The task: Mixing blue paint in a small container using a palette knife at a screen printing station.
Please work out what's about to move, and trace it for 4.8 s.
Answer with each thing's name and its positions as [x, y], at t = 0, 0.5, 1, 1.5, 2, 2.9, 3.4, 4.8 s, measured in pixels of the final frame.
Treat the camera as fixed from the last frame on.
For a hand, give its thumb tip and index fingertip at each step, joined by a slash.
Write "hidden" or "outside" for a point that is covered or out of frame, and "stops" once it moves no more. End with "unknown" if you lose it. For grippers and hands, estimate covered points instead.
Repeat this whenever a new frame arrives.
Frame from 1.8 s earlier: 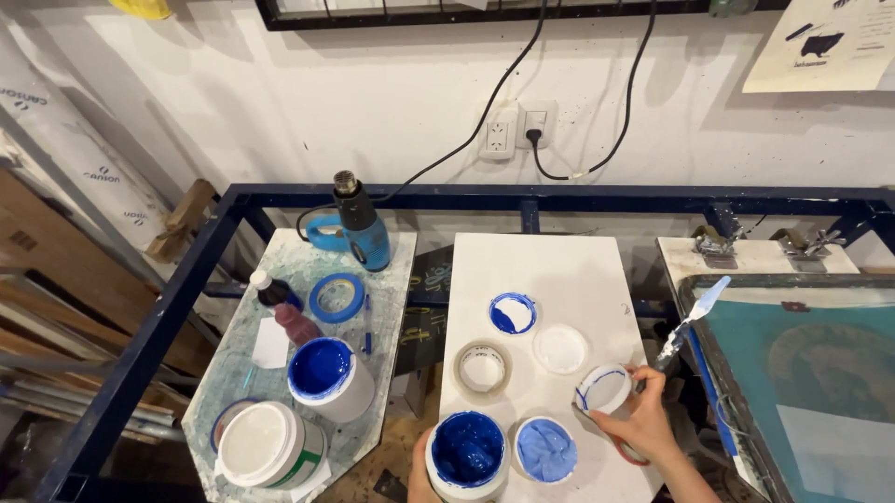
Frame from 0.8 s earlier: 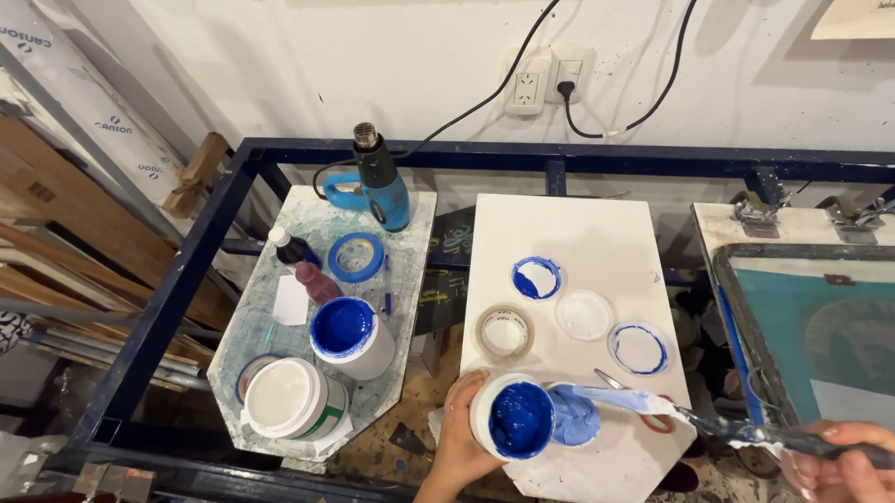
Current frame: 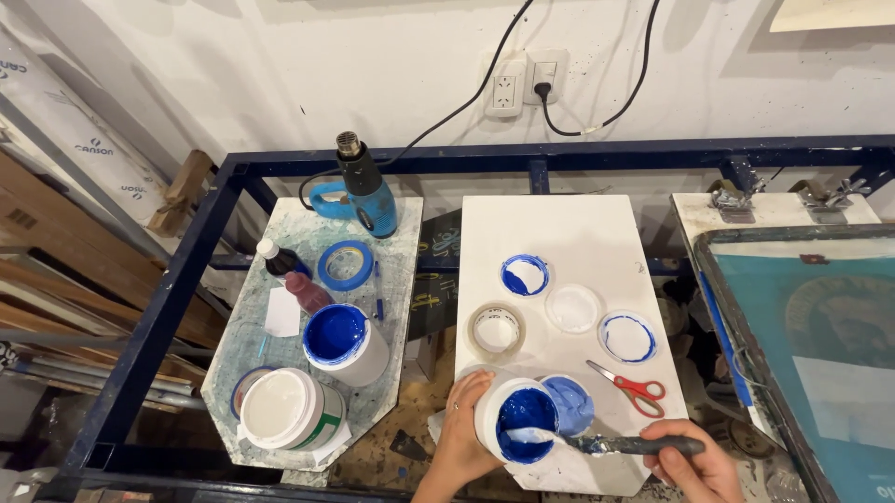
palette knife with dark handle: [604, 444] [613, 452] [608, 459] [596, 455] [659, 428] [629, 429] [615, 446] [598, 413]
green-labelled tub of dark blue paint: [519, 421] [525, 421] [514, 414] [506, 410] [485, 396] [491, 367] stops
small container of light blue paint: [569, 402] [569, 402] [569, 402] [569, 402] [569, 402] [561, 412] [565, 419] [568, 421]
left hand: [526, 450]/[489, 383] [534, 447]/[492, 388] [533, 439]/[474, 385] [528, 436]/[464, 386] [516, 425]/[446, 375] [574, 477]/[522, 416] [585, 443]/[551, 387] [583, 441]/[564, 394]
right hand: [667, 441]/[645, 432] [676, 436]/[654, 440] [668, 455]/[650, 459] [669, 463]/[649, 456] [750, 453]/[729, 452] [670, 462]/[639, 442] [639, 464]/[629, 462] [596, 421]/[598, 414]

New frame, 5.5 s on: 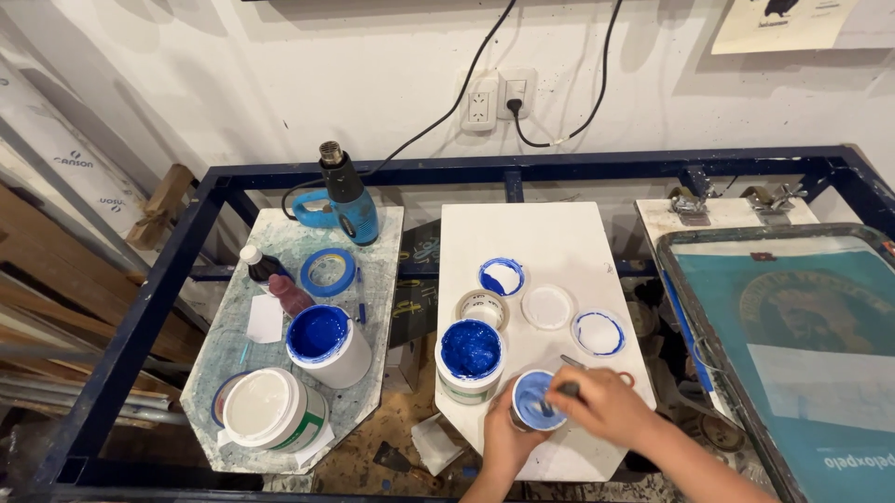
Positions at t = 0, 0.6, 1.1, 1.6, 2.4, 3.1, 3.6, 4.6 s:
palette knife with dark handle: [557, 398] [556, 385] [550, 398] [555, 397] [559, 384] [550, 389] [555, 378] [552, 387]
right hand: [550, 398]/[554, 397] [552, 381]/[559, 384] [540, 399]/[548, 398] [548, 401]/[557, 401] [549, 384]/[560, 387] [535, 395]/[545, 394] [544, 379]/[558, 379] [539, 380]/[544, 378]

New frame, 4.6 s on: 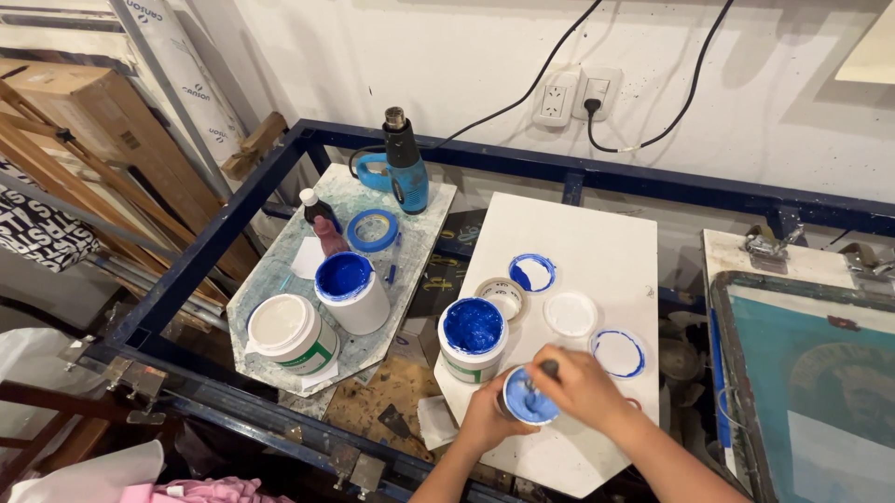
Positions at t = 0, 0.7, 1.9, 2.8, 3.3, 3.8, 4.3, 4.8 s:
palette knife with dark handle: [540, 383] [542, 386] [554, 383] [546, 391] [562, 370] [546, 389] [547, 389] [551, 374]
right hand: [528, 372]/[536, 372] [533, 388]/[542, 383] [545, 385]/[555, 385] [537, 393]/[547, 390] [561, 365]/[566, 370] [535, 386]/[541, 385] [534, 394]/[545, 391] [542, 373]/[554, 374]

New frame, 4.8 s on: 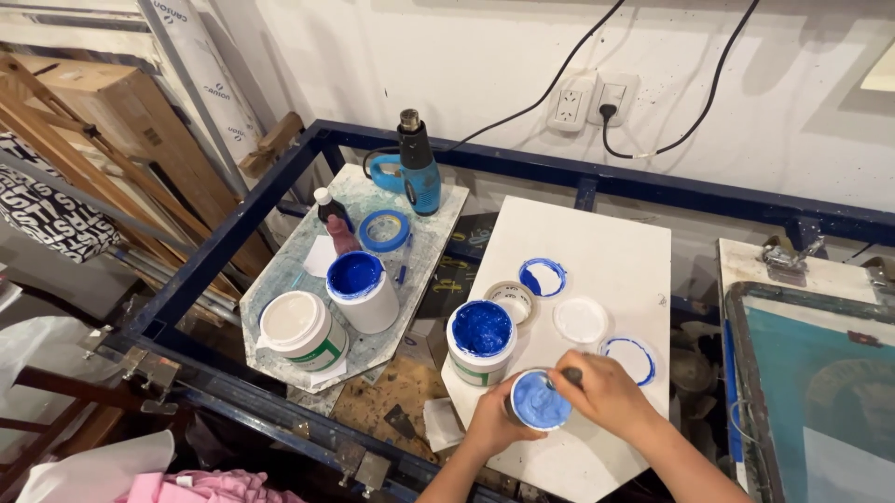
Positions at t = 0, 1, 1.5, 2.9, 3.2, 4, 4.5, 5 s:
palette knife with dark handle: [559, 380] [549, 398] [558, 379] [550, 397] [551, 397] [568, 375] [556, 394] [592, 407]
right hand: [550, 378]/[563, 380] [536, 401]/[548, 398] [550, 376]/[558, 377] [537, 400]/[548, 400] [539, 397]/[555, 401] [565, 370]/[574, 375] [548, 386]/[553, 392] [596, 421]/[587, 409]

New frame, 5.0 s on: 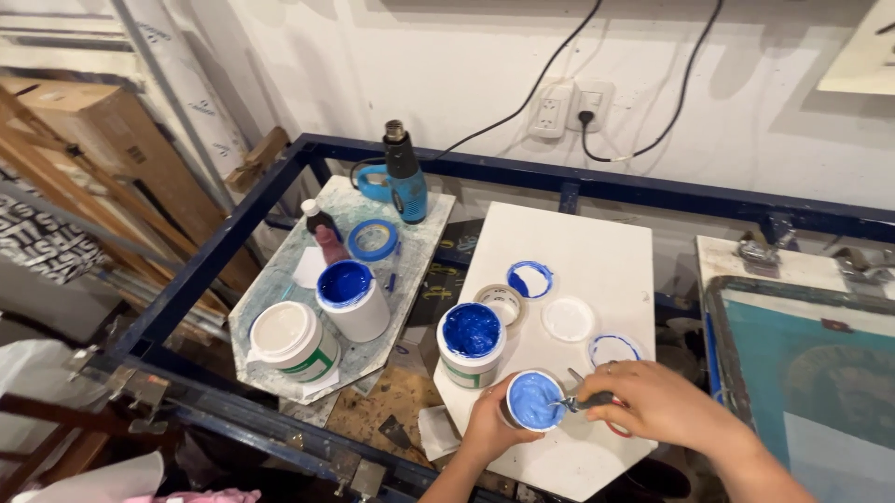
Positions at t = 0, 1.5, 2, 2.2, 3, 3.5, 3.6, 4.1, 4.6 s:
palette knife with dark handle: [580, 402] [589, 439] [553, 418] [535, 408] [602, 408] [568, 418] [553, 408] [595, 440] [583, 450]
small container of light blue paint: [533, 401] [540, 407] [530, 402] [533, 411] [537, 407] [537, 409] [538, 411] [546, 414] [548, 420]
left hand: [542, 435]/[526, 375] [547, 436]/[527, 374] [540, 431]/[530, 377] [537, 439]/[532, 378] [546, 439]/[535, 378] [548, 443]/[539, 385] [547, 443]/[539, 384] [551, 446]/[535, 383] [555, 450]/[541, 387]
right hand: [584, 415]/[575, 404] [611, 435]/[613, 446] [574, 444]/[573, 434] [561, 418]/[565, 416] [624, 418]/[644, 415] [600, 425]/[595, 433] [581, 407]/[580, 421] [608, 433]/[625, 449] [610, 463]/[613, 457]

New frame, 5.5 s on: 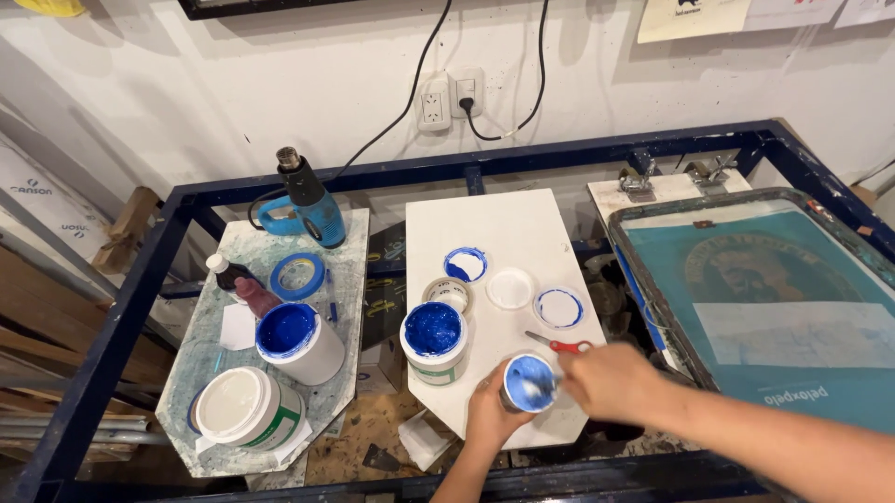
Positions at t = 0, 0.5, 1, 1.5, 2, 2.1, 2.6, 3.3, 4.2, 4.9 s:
palette knife with dark handle: [550, 386] [551, 391] [556, 394] [557, 383] [561, 372] [555, 397] [560, 388] [563, 389] [605, 402] [588, 392]
right hand: [563, 379]/[577, 386] [566, 394]/[580, 393] [569, 395]/[578, 388] [593, 386]/[587, 390] [581, 368]/[582, 358] [571, 394]/[587, 392] [585, 391]/[586, 387] [580, 385]/[587, 374] [665, 429]/[645, 413] [623, 396]/[621, 402]

